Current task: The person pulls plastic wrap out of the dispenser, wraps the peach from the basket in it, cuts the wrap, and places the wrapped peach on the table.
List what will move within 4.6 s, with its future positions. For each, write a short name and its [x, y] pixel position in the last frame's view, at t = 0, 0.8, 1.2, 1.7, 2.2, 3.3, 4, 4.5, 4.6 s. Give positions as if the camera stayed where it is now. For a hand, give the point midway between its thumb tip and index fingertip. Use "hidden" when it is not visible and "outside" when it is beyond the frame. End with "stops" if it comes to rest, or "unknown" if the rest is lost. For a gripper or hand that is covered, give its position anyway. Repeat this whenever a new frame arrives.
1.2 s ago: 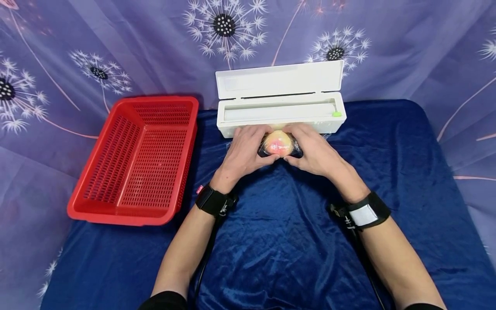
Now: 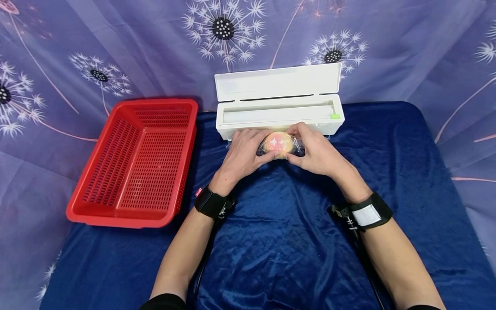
left hand: [277, 142] [278, 141] [281, 142] [282, 152] [281, 146] stops

